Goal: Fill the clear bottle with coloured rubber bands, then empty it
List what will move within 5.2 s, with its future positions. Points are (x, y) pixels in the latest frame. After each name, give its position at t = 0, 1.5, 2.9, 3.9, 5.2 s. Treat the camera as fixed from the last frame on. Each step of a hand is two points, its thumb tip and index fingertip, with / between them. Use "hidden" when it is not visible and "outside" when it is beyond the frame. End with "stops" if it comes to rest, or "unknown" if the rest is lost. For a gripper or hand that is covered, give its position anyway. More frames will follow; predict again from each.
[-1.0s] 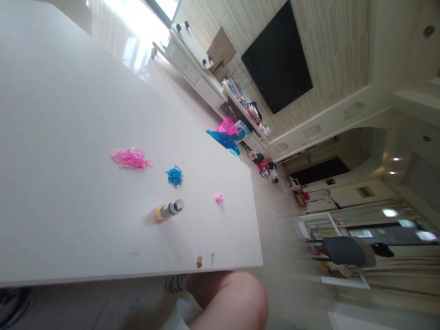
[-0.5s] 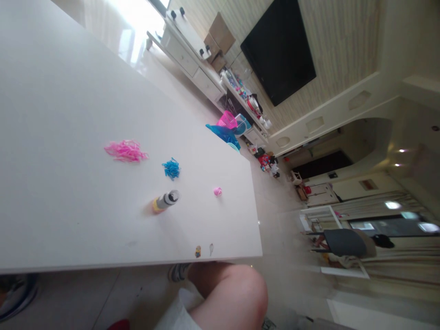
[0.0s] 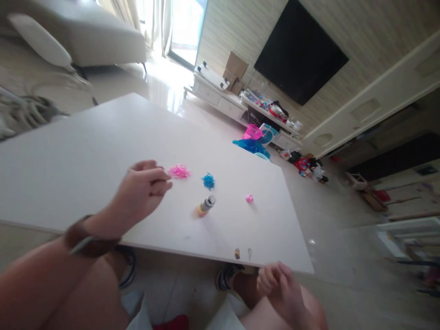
clear bottle: (206, 205) (219, 201) (218, 208) (219, 208) (221, 204)
small pinch of blue rubber bands: hidden (228, 181) (224, 206) (220, 206) hidden
left hand: (172, 174)/(150, 179) (219, 209)/(217, 206) (216, 215)/(216, 211) (220, 213)/(221, 210) (225, 210)/(222, 208)
right hand: (271, 259)/(273, 284) (227, 181)/(228, 181) (228, 203)/(229, 205) (216, 219)/(218, 215) (226, 212)/(225, 213)

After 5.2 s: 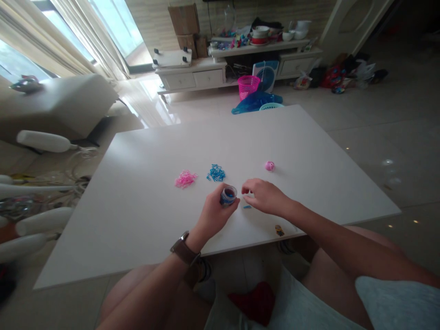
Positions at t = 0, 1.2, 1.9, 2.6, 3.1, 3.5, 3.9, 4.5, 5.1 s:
clear bottle: (228, 196) (230, 199) (239, 193) (240, 197) (238, 199) stops
left hand: (238, 199)/(233, 198) (234, 202)/(234, 200) (219, 198)/(222, 185) (216, 194)/(217, 182) (212, 191)/(214, 186) (216, 193)/(218, 185) (218, 196)/(219, 185) (211, 186)/(212, 186) (233, 202)/(240, 203)
right hand: (245, 197)/(244, 198) (238, 195)/(237, 196) (240, 198)/(240, 191) (240, 202)/(240, 195) (238, 204)/(238, 197) stops

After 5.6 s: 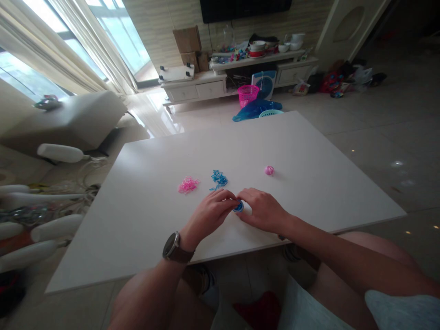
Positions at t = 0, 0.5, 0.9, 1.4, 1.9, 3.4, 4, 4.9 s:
clear bottle: (239, 207) (236, 208) (235, 207) (231, 212) (236, 198) (239, 202) stops
clump of blue rubber bands: hidden hidden hidden hidden (217, 179) (235, 200) stops
left hand: (236, 207)/(242, 208) (214, 192)/(213, 182) (220, 192)/(215, 173) (220, 184)/(221, 177) (218, 184)/(220, 179) (227, 202)/(234, 204) (232, 203)/(234, 201) (228, 199)/(236, 201)
right hand: (239, 210)/(238, 205) (239, 212)/(237, 205) (237, 213)/(234, 206) (232, 216)/(232, 210) (237, 203)/(236, 197) (236, 204)/(235, 198) (237, 206)/(237, 200) (234, 203)/(237, 199)

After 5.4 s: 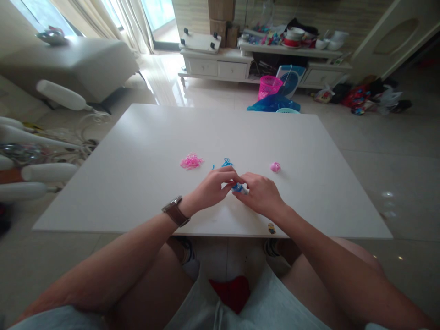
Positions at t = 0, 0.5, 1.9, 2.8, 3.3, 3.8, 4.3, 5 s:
clear bottle: (239, 190) (239, 190) (234, 189) (235, 188) (246, 183) (246, 185) stops
bunch of blue rubber bands: (227, 163) (227, 163) (227, 163) (224, 173) (220, 180) stops
left hand: (233, 183)/(242, 187) (234, 184)/(241, 187) (229, 192)/(237, 191) (226, 177)/(228, 176) (208, 190)/(220, 173) (211, 195)/(225, 170) (219, 194)/(230, 180) (228, 186)/(231, 177)
right hand: (237, 189)/(239, 187) (238, 189)/(240, 187) (232, 189)/(238, 185) (235, 189)/(241, 184) (245, 182)/(254, 179) (244, 185)/(252, 181) stops

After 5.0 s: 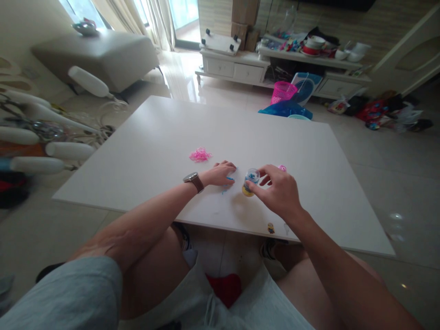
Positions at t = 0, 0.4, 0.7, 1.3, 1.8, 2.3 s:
bunch of blue rubber bands: (228, 178) (227, 181) (228, 181) (229, 180) (231, 180) (240, 163)
left hand: (233, 183)/(237, 175) (224, 178)/(225, 175) (223, 194)/(230, 175) (227, 187)/(231, 178) (231, 182)/(231, 182) (244, 161)/(241, 165)

